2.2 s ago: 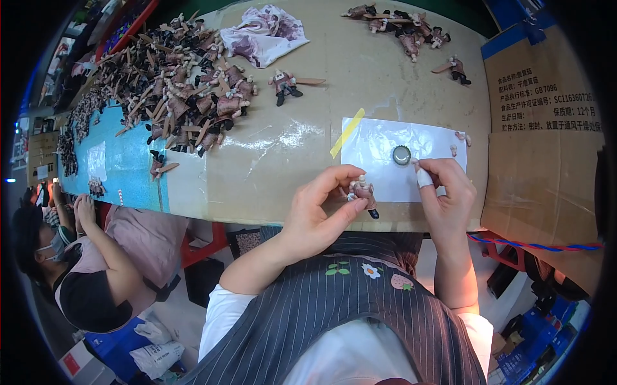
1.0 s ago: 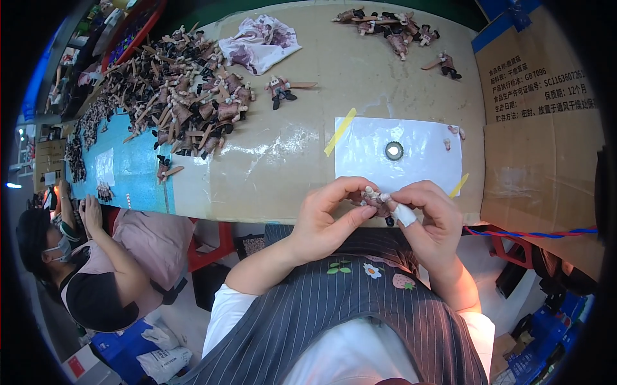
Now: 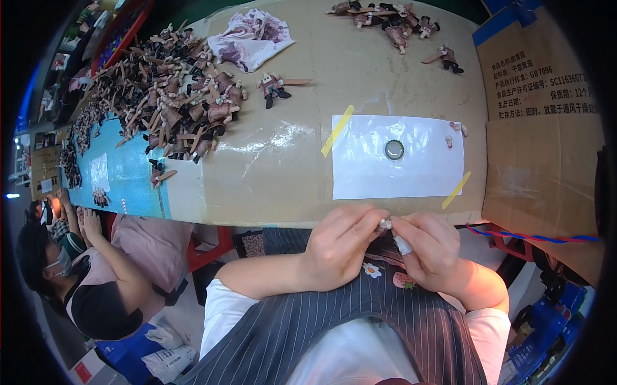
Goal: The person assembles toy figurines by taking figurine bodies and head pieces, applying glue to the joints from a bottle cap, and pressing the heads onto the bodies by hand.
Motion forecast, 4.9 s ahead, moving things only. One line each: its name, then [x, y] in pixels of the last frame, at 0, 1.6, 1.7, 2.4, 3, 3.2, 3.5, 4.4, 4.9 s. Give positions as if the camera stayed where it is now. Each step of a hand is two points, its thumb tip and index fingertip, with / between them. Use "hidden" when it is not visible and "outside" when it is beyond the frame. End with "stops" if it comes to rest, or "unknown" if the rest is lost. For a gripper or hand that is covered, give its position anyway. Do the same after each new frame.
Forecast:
brown figurine with black boots and sword: [382, 226] [368, 220] [368, 220] [368, 203] [275, 144] [278, 145] [278, 145] [264, 146] [258, 147]
small figurine piece: [388, 224] [375, 220] [375, 220] hidden hidden hidden hidden hidden hidden
left hand: [371, 232]/[382, 210] [360, 226]/[370, 207] [360, 226]/[370, 208] [356, 208]/[359, 184] [275, 156]/[260, 122] [263, 161]/[244, 119] [278, 163]/[264, 125] [249, 144]/[258, 137] [237, 142]/[259, 135]
right hand: [405, 245]/[396, 219] [390, 238]/[386, 223] [390, 238]/[386, 223] [400, 209]/[395, 191] [421, 214]/[416, 199] [423, 214]/[420, 202] [420, 213]/[416, 202] [412, 209]/[411, 201] [409, 209]/[408, 201]

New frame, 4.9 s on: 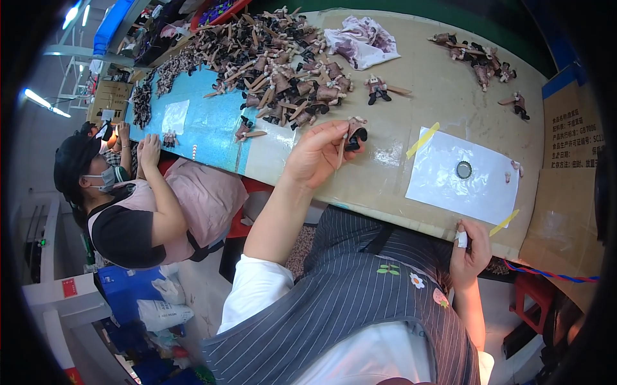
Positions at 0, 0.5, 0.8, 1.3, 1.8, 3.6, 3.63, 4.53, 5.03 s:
brown figurine with black boots and sword: [355, 134] [341, 137] [329, 131] [322, 130] [355, 126] [358, 146] [357, 146] [343, 118] [343, 118]
left hand: [337, 123]/[356, 125] [331, 133]/[359, 127] [325, 133]/[345, 121] [320, 133]/[339, 119] [350, 131]/[347, 116] [363, 149]/[356, 133] [363, 150]/[356, 133] [301, 90]/[275, 65] [293, 97]/[269, 72]

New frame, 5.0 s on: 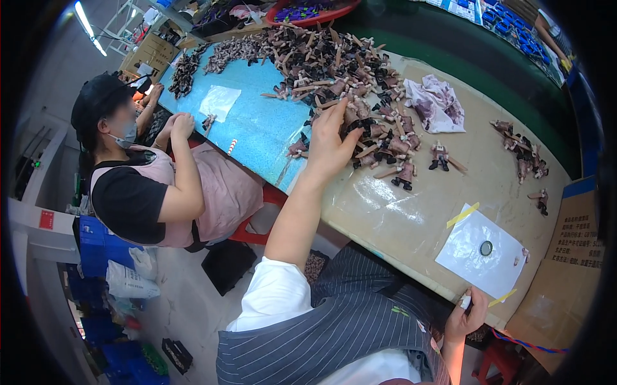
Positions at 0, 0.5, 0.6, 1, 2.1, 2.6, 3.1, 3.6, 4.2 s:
left hand: [357, 132]/[344, 99] [339, 156]/[353, 108] [344, 158]/[353, 108] [348, 158]/[359, 107] [347, 149]/[354, 107] [366, 165]/[361, 114] [377, 144]/[360, 106] [409, 185]/[415, 149] [393, 186]/[397, 158]

